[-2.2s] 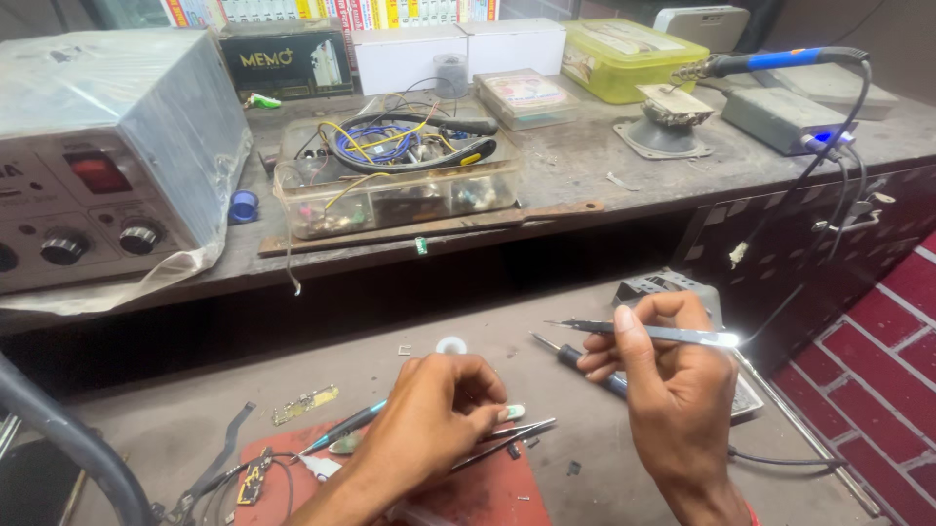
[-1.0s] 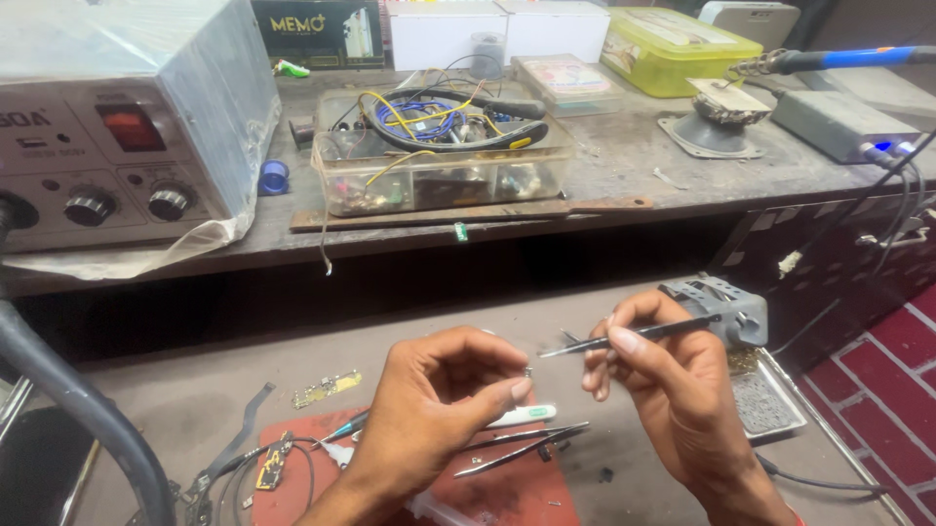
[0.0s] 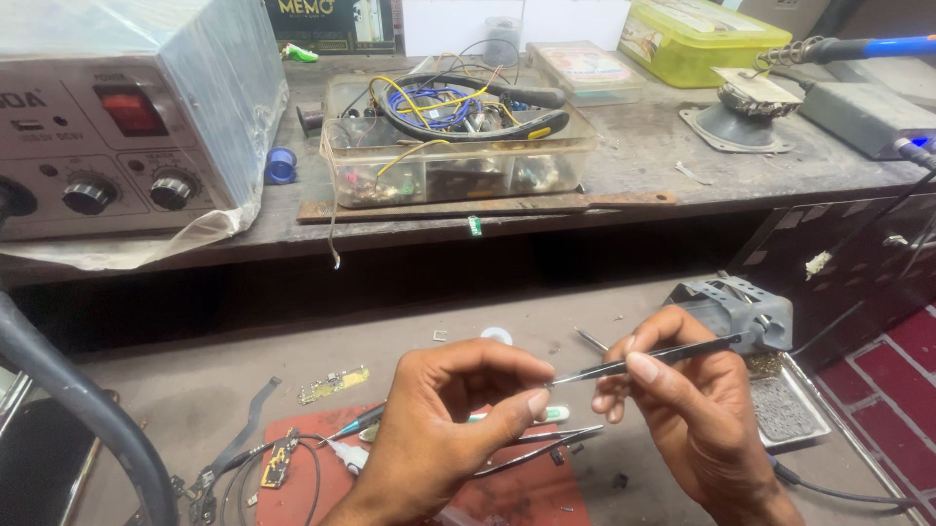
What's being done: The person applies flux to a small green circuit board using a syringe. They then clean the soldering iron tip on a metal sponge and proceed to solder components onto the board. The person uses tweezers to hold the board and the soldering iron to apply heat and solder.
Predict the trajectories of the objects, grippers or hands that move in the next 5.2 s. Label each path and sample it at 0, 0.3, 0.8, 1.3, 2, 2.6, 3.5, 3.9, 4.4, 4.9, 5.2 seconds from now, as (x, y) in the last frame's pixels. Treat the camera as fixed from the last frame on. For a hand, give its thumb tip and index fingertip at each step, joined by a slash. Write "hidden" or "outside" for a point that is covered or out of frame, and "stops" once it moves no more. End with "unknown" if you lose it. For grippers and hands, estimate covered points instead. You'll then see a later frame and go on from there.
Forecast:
straight metal tweezers: (648, 359) (644, 362) (645, 366) (647, 370) (650, 371) (649, 377) (650, 383) (649, 383) (649, 384) (647, 382) (638, 383)
tiny metal connector: (548, 386) (548, 390) (558, 397) (567, 406) (566, 410) (568, 414) (572, 426) (572, 431) (570, 428) (563, 420) (559, 415)
left hand: (540, 402)/(548, 381) (542, 408)/(545, 379) (547, 419)/(553, 388) (548, 420)/(563, 393) (546, 418)/(564, 398) (547, 422)/(562, 403) (554, 436)/(569, 415) (556, 439)/(567, 422) (557, 442)/(565, 420) (550, 434)/(557, 415) (546, 428)/(556, 411)
right hand: (643, 363)/(636, 358) (644, 365)/(636, 364) (649, 362)/(640, 369) (659, 366)/(644, 362) (664, 364)/(644, 363) (664, 368)/(645, 365) (659, 375)/(645, 370) (662, 377)/(646, 371) (658, 377)/(640, 373) (651, 380)/(636, 376) (643, 378)/(632, 382)

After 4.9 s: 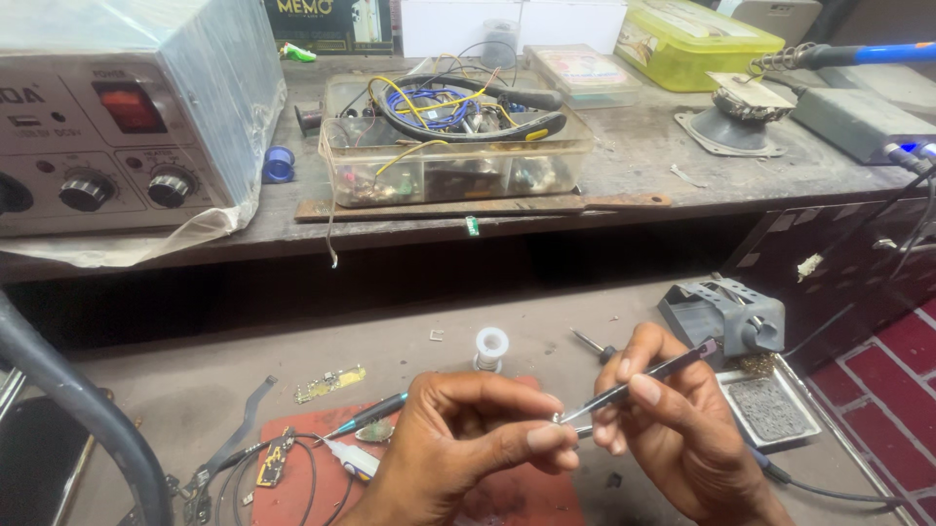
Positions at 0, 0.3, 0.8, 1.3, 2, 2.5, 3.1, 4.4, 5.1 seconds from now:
straight metal tweezers: (641, 381) (633, 382) (628, 385) (632, 384) (629, 372) (632, 372) (634, 372) (631, 373) (628, 366)
tiny metal connector: (559, 418) (554, 413) (553, 416) (546, 420) hidden hidden hidden (478, 236) (475, 226)
left hand: (545, 431)/(552, 413) (542, 426)/(551, 409) (541, 428)/(551, 411) (536, 436)/(544, 412) (496, 459)/(505, 438) (469, 450)/(479, 439) (456, 339)/(461, 331) (468, 226)/(480, 244) (469, 228)/(479, 239)
right hand: (645, 379)/(630, 375) (637, 377)/(627, 382) (637, 381)/(622, 384) (641, 380)/(620, 376) (612, 374)/(606, 384) (606, 375)/(601, 375) (608, 374)/(602, 370) (605, 375)/(589, 357) (604, 364)/(575, 355)

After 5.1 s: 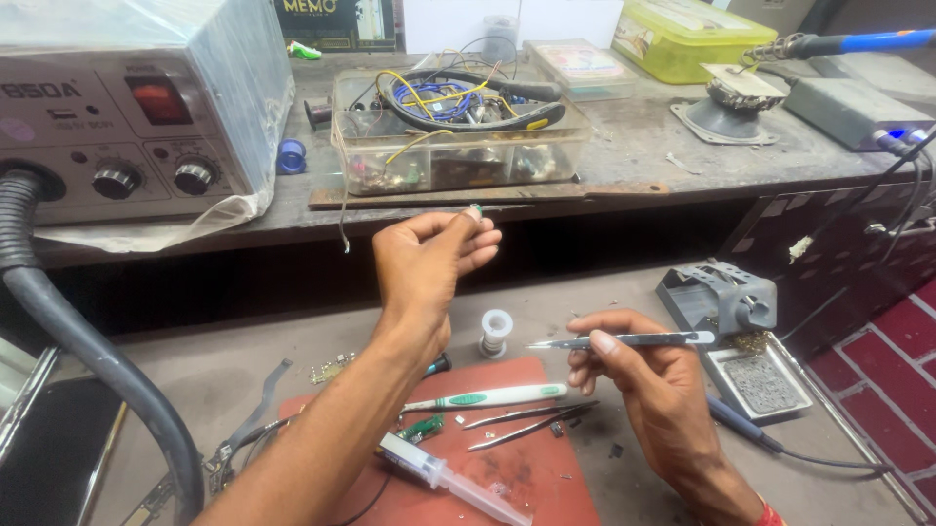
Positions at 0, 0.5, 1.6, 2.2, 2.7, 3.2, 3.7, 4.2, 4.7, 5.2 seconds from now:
straight metal tweezers: (624, 340) (578, 317) (529, 257) (528, 264) (571, 286) (590, 320) (597, 327) (597, 333) (594, 343) (596, 349)
small green circuit board: hidden hidden (478, 210) (482, 219) (521, 268) (541, 317) (547, 332) (544, 338) (541, 336) (541, 345)
left hand: (473, 212)/(482, 223) (471, 209)/(482, 217) (466, 209)/(478, 214) (471, 225)/(484, 238) (509, 287)/(523, 294) (529, 334)/(543, 343) (500, 316)/(536, 350) (493, 336)/(491, 407) (472, 350)/(430, 451) (476, 337)/(474, 401)
right hand: (602, 338)/(574, 332) (575, 297)/(542, 304) (522, 239)/(496, 202) (524, 238)/(500, 206) (552, 258)/(529, 276) (555, 299)/(548, 319) (564, 304)/(554, 325) (561, 308)/(553, 328) (558, 305)/(551, 326) (558, 313)/(550, 330)

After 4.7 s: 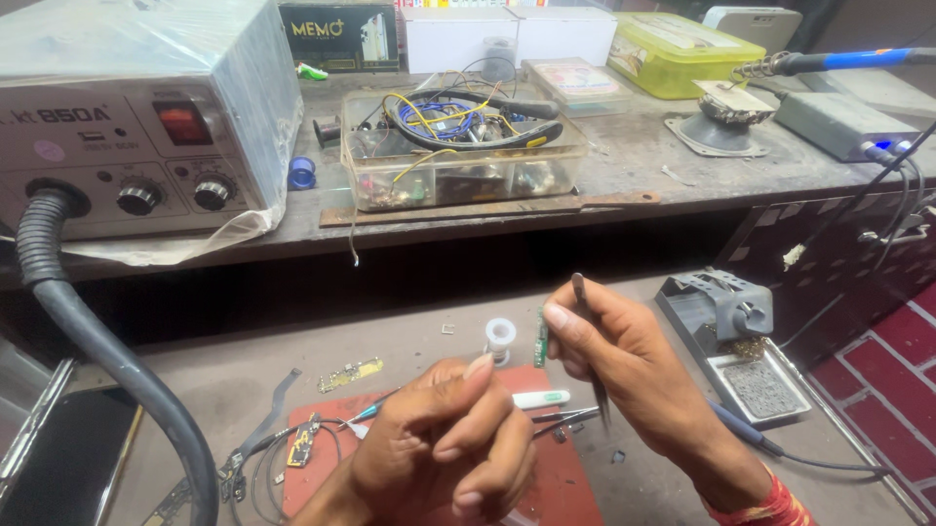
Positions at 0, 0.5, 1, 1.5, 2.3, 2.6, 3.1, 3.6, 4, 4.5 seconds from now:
small green circuit board: (541, 342) (541, 351) (540, 354) (537, 360) (539, 365) (538, 362) (538, 365) (536, 368) (529, 359) (526, 358)
left hand: (476, 354)/(439, 449) (480, 343)/(479, 403) (508, 365)/(508, 391) (506, 355)/(516, 387) (482, 340)/(518, 349) (510, 369)/(526, 319) (522, 375)/(534, 325) (511, 374)/(518, 340) (506, 374)/(507, 348) (505, 375)/(504, 344)
right hand: (557, 312)/(551, 332) (557, 320)/(549, 336) (553, 325)/(546, 339) (549, 333)/(542, 345) (549, 337)/(547, 353) (549, 336)/(544, 350) (540, 340)/(541, 356) (536, 343)/(537, 355) (572, 315)/(560, 365) (570, 346)/(565, 368)

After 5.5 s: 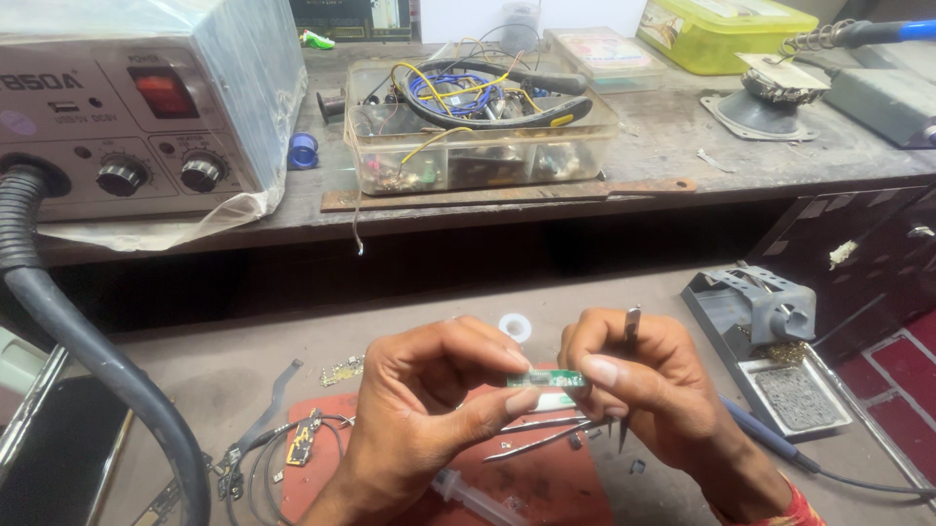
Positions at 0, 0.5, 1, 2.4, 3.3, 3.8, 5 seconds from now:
straight metal tweezers: (627, 378) (630, 379) (630, 382) (618, 350) (586, 358) (588, 375) (554, 391)
small green circuit board: (547, 378) (549, 382) (548, 384) (538, 381) (547, 386) (544, 385) (515, 371)
left hand: (522, 403)/(516, 374) (521, 408)/(516, 379) (522, 411)/(518, 382) (523, 400)/(523, 366) (540, 410)/(532, 379) (537, 408)/(529, 376) (509, 391)/(504, 363)
right hand: (598, 363)/(592, 387) (596, 364)/(595, 389) (597, 367)/(596, 392) (631, 302)/(606, 357) (576, 371)/(571, 357) (577, 385)/(564, 356) (476, 504)/(476, 466)

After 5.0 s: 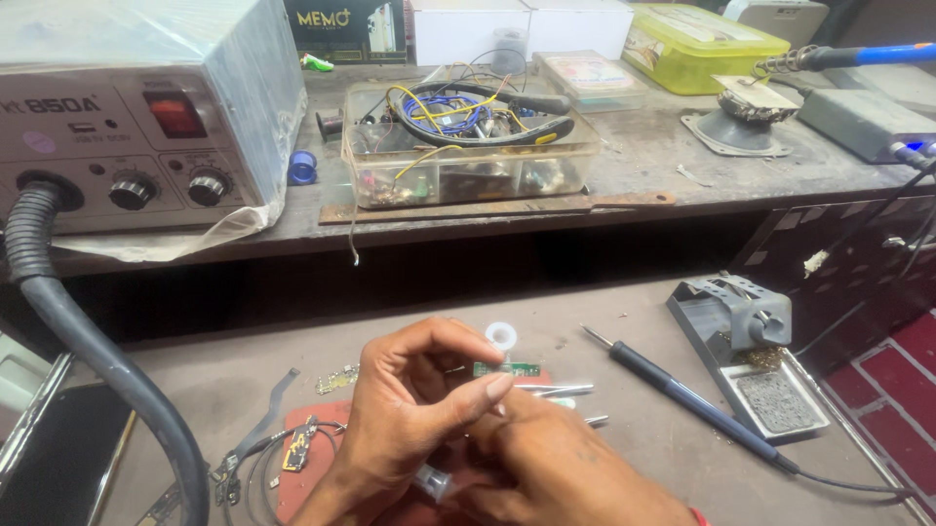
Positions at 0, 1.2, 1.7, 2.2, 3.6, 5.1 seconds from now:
small green circuit board: (506, 370) (497, 355) (491, 350) (486, 350) (512, 368) (511, 372)
clear plastic flux syringe: (436, 482) (498, 392) (507, 413) (542, 375) (648, 304) (708, 306)
left hand: (500, 388)/(496, 363) (490, 370)/(490, 347) (483, 366)/(483, 342) (483, 367)/(481, 343) (507, 383)/(506, 364) (505, 384)/(507, 365)
right hand: (470, 499)/(470, 463) (508, 401)/(485, 381) (550, 480)/(488, 400) (574, 429)/(526, 360) (802, 254)/(665, 318) (902, 296)/(738, 330)

